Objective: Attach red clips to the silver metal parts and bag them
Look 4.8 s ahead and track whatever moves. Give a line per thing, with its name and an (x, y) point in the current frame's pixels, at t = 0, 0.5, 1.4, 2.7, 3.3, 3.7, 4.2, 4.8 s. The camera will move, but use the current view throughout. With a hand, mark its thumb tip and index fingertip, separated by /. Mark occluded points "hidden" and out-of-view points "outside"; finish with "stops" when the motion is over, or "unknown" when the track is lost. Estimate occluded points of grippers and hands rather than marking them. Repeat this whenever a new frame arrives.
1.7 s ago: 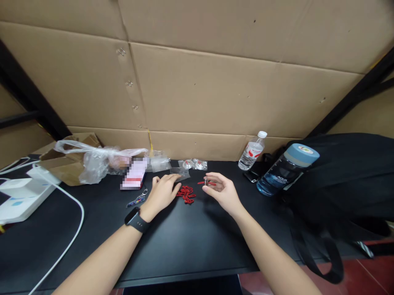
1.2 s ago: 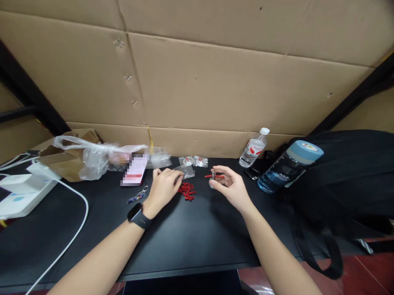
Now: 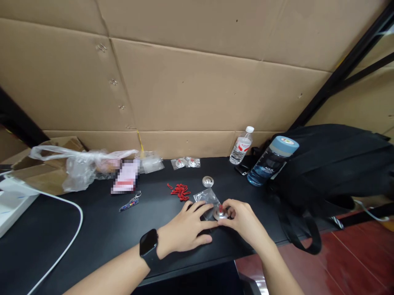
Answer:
silver metal disc assembly with red clips: (220, 213) (212, 208) (207, 201) (203, 201) (209, 162) (205, 161) stops
small clear plastic bag: (207, 202) (208, 202) (208, 205) (203, 201) (209, 162) (205, 161) stops
silver metal disc: (208, 181) (208, 181) (208, 181) (208, 181) (208, 181) (207, 181) (205, 177) (182, 184)
left hand: (211, 240)/(222, 224) (208, 238)/(221, 224) (199, 208)/(200, 210) (194, 195)/(196, 198) (165, 188)/(171, 186) (168, 184)/(168, 187) (182, 187)/(182, 186) (178, 184)/(180, 184)
right hand: (221, 220)/(222, 213) (220, 209)/(220, 209) (219, 207)/(216, 208) (210, 203)/(209, 194) (215, 159)/(214, 156) (206, 179)/(201, 170) (205, 184)/(199, 172) (182, 194)/(184, 180)

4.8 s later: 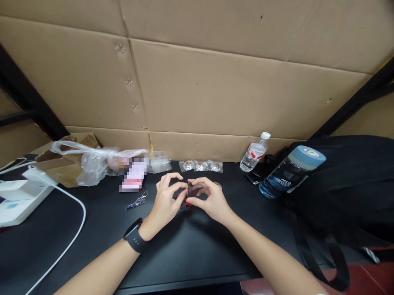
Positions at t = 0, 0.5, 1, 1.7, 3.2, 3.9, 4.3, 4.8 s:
silver metal disc: (190, 190) (190, 192) (191, 193) (207, 203) (209, 215) stops
silver metal disc: hidden hidden (217, 188) hidden (203, 181) (189, 190) (190, 191) (193, 192)
small red clip: (187, 191) (188, 193) (189, 193) (209, 201) (211, 215) stops
left hand: (185, 189)/(187, 188) (184, 189)/(187, 189) (187, 190)/(189, 189) (190, 203)/(191, 199) (187, 187)/(188, 187) (186, 189)/(188, 188) (186, 188)/(187, 189) (188, 191)/(190, 192)
right hand: (188, 201)/(192, 186) (188, 203)/(194, 190) (195, 191)/(194, 193) (210, 201)/(211, 203) (203, 191)/(199, 178) (190, 200)/(193, 191) (195, 191)/(192, 191) (197, 195)/(195, 195)

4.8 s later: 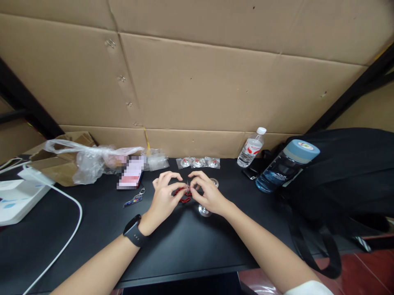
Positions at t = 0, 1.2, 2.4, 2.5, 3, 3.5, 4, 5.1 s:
silver metal disc: (204, 209) (204, 209) (204, 209) (205, 211) (206, 207) (197, 182) (188, 185) (200, 178)
silver metal disc: (189, 188) (190, 187) (198, 182) (198, 183) (200, 185) (194, 182) (188, 185) (199, 177)
small red clip: (207, 209) (207, 209) (207, 209) hidden hidden hidden hidden (205, 179)
small red clip: (187, 189) (189, 187) (198, 181) (198, 181) hidden hidden hidden (194, 177)
left hand: (185, 187)/(186, 188) (190, 195)/(189, 180) (187, 187)/(197, 181) (191, 185)/(202, 179) (199, 180)/(198, 182) (189, 181)/(190, 184) (185, 182)/(187, 183) (161, 171)/(166, 167)
right hand: (193, 190)/(191, 190) (195, 189)/(193, 189) (209, 203)/(209, 194) (209, 214)/(208, 203) (211, 204)/(209, 204) (200, 181)/(200, 183) (192, 184)/(192, 175) (199, 185)/(199, 170)

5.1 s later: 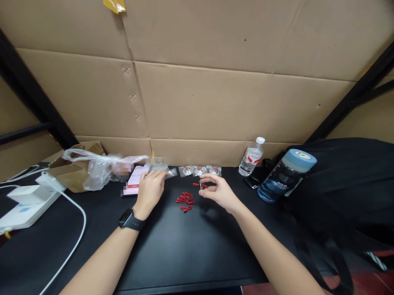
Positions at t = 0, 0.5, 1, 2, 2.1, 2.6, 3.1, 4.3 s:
silver metal disc: (201, 185) (206, 184) (213, 216) (218, 211) (217, 205) (214, 203) (213, 202) (204, 202)
silver metal disc: (200, 185) (205, 184) (211, 217) (216, 212) (216, 206) (212, 204) (211, 203) (203, 203)
small clear plastic bag: (169, 173) (196, 194) (198, 208) (203, 196) (203, 197) (202, 195) (201, 196) (197, 198)
small red clip: (205, 186) (211, 184) (215, 215) (222, 212) (221, 207) (217, 203) (216, 202) hidden
left hand: (164, 178)/(169, 175) (187, 197)/(193, 199) (190, 207)/(200, 211) (194, 215)/(209, 209) (193, 215)/(208, 210) (190, 213)/(208, 213) stops
right hand: (200, 193)/(200, 178) (206, 194)/(205, 178) (220, 230)/(204, 215) (222, 224)/(212, 211) (221, 219)/(212, 208) (214, 214)/(214, 206) (213, 214)/(214, 206) (207, 205)/(206, 199)

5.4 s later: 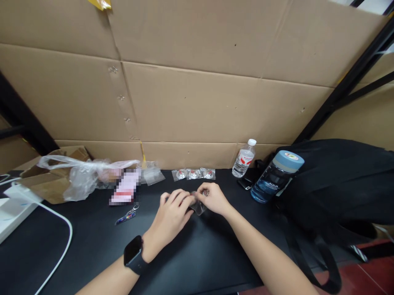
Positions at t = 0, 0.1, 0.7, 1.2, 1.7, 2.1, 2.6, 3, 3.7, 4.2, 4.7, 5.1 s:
silver metal disc: (196, 199) (196, 199) (184, 198) (182, 200) (184, 200) (183, 199) (183, 200) (185, 195) (188, 192) (187, 196) (186, 193) (205, 170)
silver metal disc: (196, 199) (196, 199) (184, 198) (182, 200) (184, 200) (183, 199) (183, 200) (185, 195) (188, 192) (187, 196) (186, 193) (205, 170)
small clear plastic bag: (197, 205) (198, 203) (184, 193) (183, 192) (187, 194) (185, 193) (184, 191) (185, 189) (188, 191) (187, 196) (186, 193) (204, 170)
small red clip: hidden hidden hidden hidden hidden hidden hidden (189, 197) (188, 196) (187, 196) (188, 192) (208, 170)
left hand: (192, 209)/(195, 202) (193, 207)/(193, 203) (179, 193)/(179, 194) (179, 192)/(178, 193) (179, 194)/(179, 194) (178, 192)/(178, 194) (178, 192)/(177, 193) (174, 189)/(170, 183) (177, 192)/(180, 190) (178, 193)/(179, 190) (181, 195)/(180, 194) (173, 197)/(179, 196)
right hand: (197, 194)/(197, 197) (196, 193)/(197, 197) (194, 201)/(192, 186) (192, 201)/(191, 193) (200, 194)/(198, 195) (194, 200)/(194, 183) (191, 200)/(192, 183) (196, 190)/(201, 181) (192, 194)/(190, 186) (187, 199)/(186, 194) (189, 199)/(189, 197) (207, 174)/(207, 175)

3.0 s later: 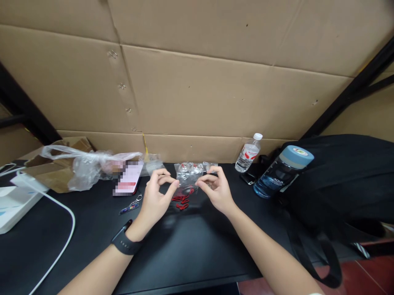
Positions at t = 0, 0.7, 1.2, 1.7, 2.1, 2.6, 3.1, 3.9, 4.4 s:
silver metal disc: (188, 188) (191, 185) (190, 190) (190, 187) (209, 164) (211, 168) stops
silver metal disc: (188, 188) (191, 185) (190, 190) (190, 187) (209, 164) (211, 168) stops
small clear plastic bag: (188, 183) (191, 185) (190, 190) (190, 187) (207, 164) (211, 168) stops
silver metal disc: (208, 190) (208, 190) (208, 190) (208, 190) (208, 190) (208, 190) (210, 187) (201, 181) (191, 183)
small red clip: (191, 190) (190, 190) (190, 190) (190, 186) (211, 165) hidden hidden hidden hidden
left hand: (177, 182)/(172, 176) (180, 185)/(183, 184) (181, 186)/(182, 184) (184, 188)/(183, 187) (175, 190)/(182, 189) (180, 191)/(186, 189) (184, 189)/(186, 191) (190, 186)/(191, 185) (185, 186)/(188, 186)
right hand: (199, 184)/(204, 175) (195, 188)/(193, 180) (190, 193)/(189, 188) (192, 193)/(191, 190) (210, 168)/(210, 169) (210, 175)/(209, 167) (214, 195)/(208, 183) (201, 193)/(202, 177) (193, 199)/(197, 181)

